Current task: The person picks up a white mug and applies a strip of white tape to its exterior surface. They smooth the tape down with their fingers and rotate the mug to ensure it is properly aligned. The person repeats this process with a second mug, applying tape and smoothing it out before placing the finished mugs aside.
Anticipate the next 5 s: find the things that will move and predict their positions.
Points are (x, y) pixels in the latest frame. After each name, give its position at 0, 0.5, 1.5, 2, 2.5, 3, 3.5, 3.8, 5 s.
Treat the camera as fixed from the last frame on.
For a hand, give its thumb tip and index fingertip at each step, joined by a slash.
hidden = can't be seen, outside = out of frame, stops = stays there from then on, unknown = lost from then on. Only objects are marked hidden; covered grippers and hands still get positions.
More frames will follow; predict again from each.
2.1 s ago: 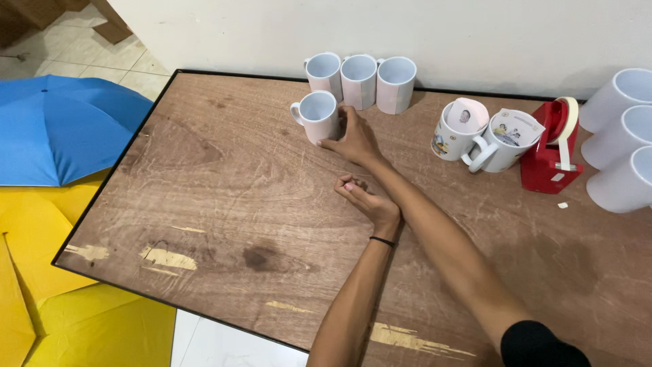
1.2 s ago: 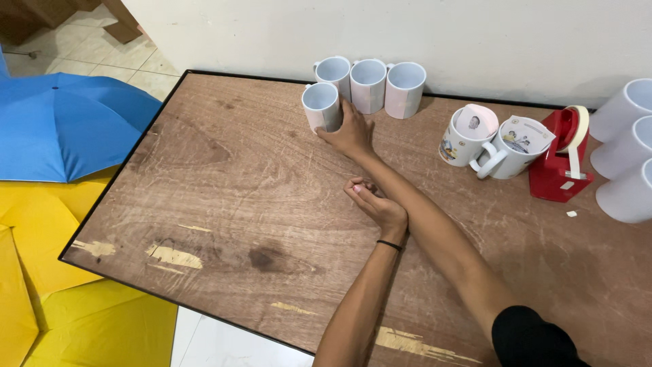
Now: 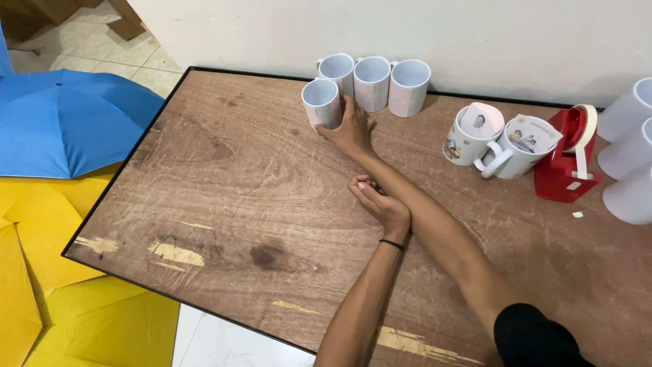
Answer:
white mug wrapped in pink paper: (322, 104) (323, 104) (327, 105) (327, 105) (327, 106) (341, 110) stops
left hand: (357, 184)/(368, 176) (358, 185)/(368, 176) (360, 183)/(371, 177) (362, 183)/(373, 176) (363, 184)/(373, 176) (364, 183)/(374, 175) (445, 175)/(448, 191) (550, 256)/(550, 251) (601, 337)/(608, 316)
right hand: (318, 129)/(341, 97) (319, 131)/(341, 98) (324, 131)/(345, 97) (324, 131)/(345, 96) (327, 131)/(344, 96) (328, 139)/(353, 94) (463, 190)/(459, 176) (553, 261)/(551, 243) outside

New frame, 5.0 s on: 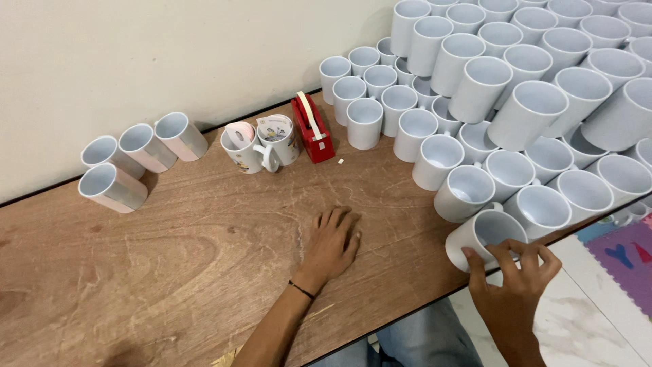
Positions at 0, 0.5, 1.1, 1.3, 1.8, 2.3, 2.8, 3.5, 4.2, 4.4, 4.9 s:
white mug: (486, 241) (354, 209) (309, 204) (308, 205) (310, 203) (309, 211) (309, 211) (315, 200) (324, 204) (323, 205) (329, 211)
pink transfer paper: (239, 134) (239, 134) (239, 134) (239, 134) (239, 134) (237, 134) (235, 128) (335, 177) (326, 202) (325, 204) (332, 217)
left hand: (359, 232)/(360, 216) (305, 221)/(314, 186) (291, 189)/(284, 186) (282, 197)/(266, 181) (296, 206)/(277, 190) (294, 213)/(280, 199) (294, 213)/(281, 197) (292, 203)/(293, 185) (305, 200)/(295, 187) (302, 201)/(298, 187) (311, 216)/(303, 194)
right hand: (467, 245)/(487, 251) (368, 182)/(354, 190) (327, 183)/(314, 177) (319, 203)/(316, 182) (319, 182)/(310, 199) (233, 142)/(237, 133) (237, 123)/(244, 122) (329, 204)/(329, 199) (336, 206)/(326, 184) (336, 210)/(328, 181) (342, 233)/(338, 198)

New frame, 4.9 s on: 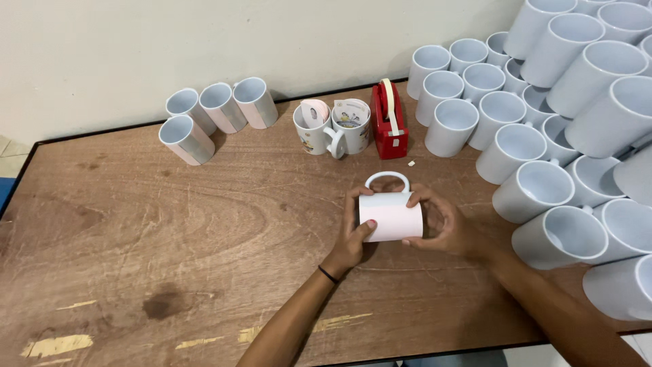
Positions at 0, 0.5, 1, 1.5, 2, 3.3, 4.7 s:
pink transfer paper: (391, 222) (387, 237) (399, 205) (399, 205) (399, 205) (390, 204) (395, 213)
left hand: (374, 219)/(370, 193) (367, 239)/(361, 213) (385, 228)/(374, 182) (381, 229)/(375, 183) (380, 221)/(375, 183) (378, 226)/(371, 184) (380, 229)/(376, 190)
right hand: (403, 246)/(409, 207) (402, 254)/(405, 229) (413, 231)/(418, 186) (411, 231)/(413, 184) (410, 230)/(412, 184) (423, 200)/(405, 177) (395, 131)/(411, 122)

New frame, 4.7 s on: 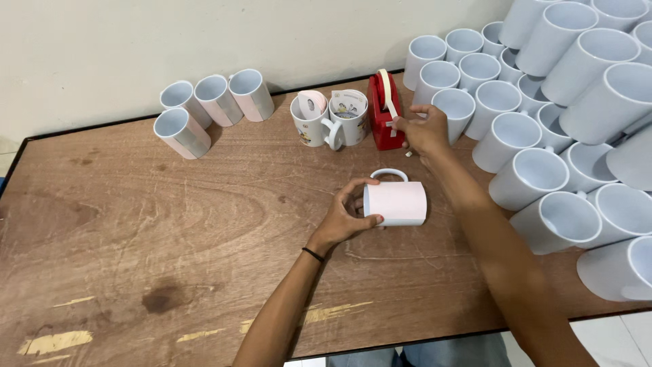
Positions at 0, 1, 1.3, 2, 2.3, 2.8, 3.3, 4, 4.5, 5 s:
white mug: (394, 203) (390, 191) (390, 190) (390, 191) (389, 191) (390, 191) (405, 197) stops
pink transfer paper: (396, 201) (392, 188) (393, 187) (393, 188) (392, 188) (392, 187) (407, 193) stops
short strip of white tape: (392, 123) (414, 189) (405, 205) (400, 208) (399, 208) (401, 206) (411, 208) (407, 211) (413, 213) (415, 213)
left hand: (382, 218)/(377, 180) (384, 208)/(369, 174) (385, 208)/(369, 174) (388, 210)/(372, 176) (385, 206)/(369, 173) (386, 206)/(370, 172) (400, 213)/(382, 177) (396, 209)/(379, 177) (400, 216)/(381, 181) (400, 216)/(382, 182)
right hand: (395, 121)/(410, 111) (417, 183)/(434, 189) (408, 199)/(430, 211) (400, 206)/(421, 215) (407, 203)/(429, 213) (398, 210)/(421, 174) (407, 199)/(427, 174) (415, 210)/(429, 173) (411, 216)/(428, 171) (416, 213)/(430, 174)

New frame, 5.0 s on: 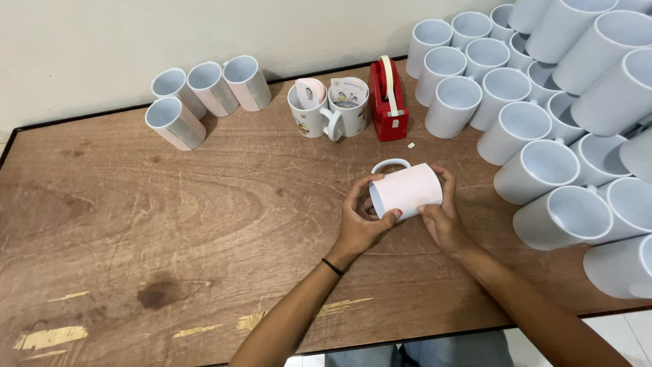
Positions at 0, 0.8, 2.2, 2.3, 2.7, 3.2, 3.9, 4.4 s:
white mug: (405, 192) (400, 189) (387, 202) (386, 202) (388, 204) (394, 209) stops
pink transfer paper: (407, 189) (400, 185) (390, 211) (389, 211) (393, 216) (401, 221) stops
left hand: (399, 212)/(381, 176) (393, 211)/(376, 173) (367, 204)/(372, 177) (365, 202)/(369, 175) (370, 206)/(370, 178) (380, 214)/(378, 184) stops
right hand: (417, 209)/(432, 168) (436, 160)/(406, 166) (415, 195)/(410, 178) (413, 195)/(407, 176) (411, 139)/(412, 124) (390, 106)/(390, 106) (394, 120)/(412, 116) (400, 126)/(410, 120)

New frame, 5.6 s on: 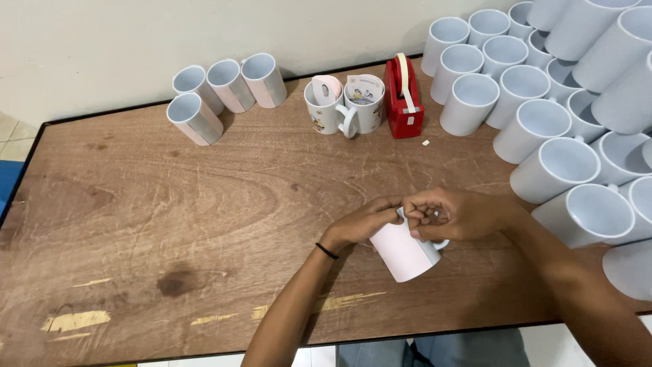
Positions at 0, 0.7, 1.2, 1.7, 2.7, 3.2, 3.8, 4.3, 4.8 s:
right hand: (408, 234)/(421, 225) (406, 241)/(412, 226) (408, 236)/(410, 218) (409, 237)/(408, 219) (422, 231)/(409, 204) (416, 236)/(410, 211) (413, 233)/(411, 209) (414, 231)/(411, 208) (416, 241)/(410, 210)

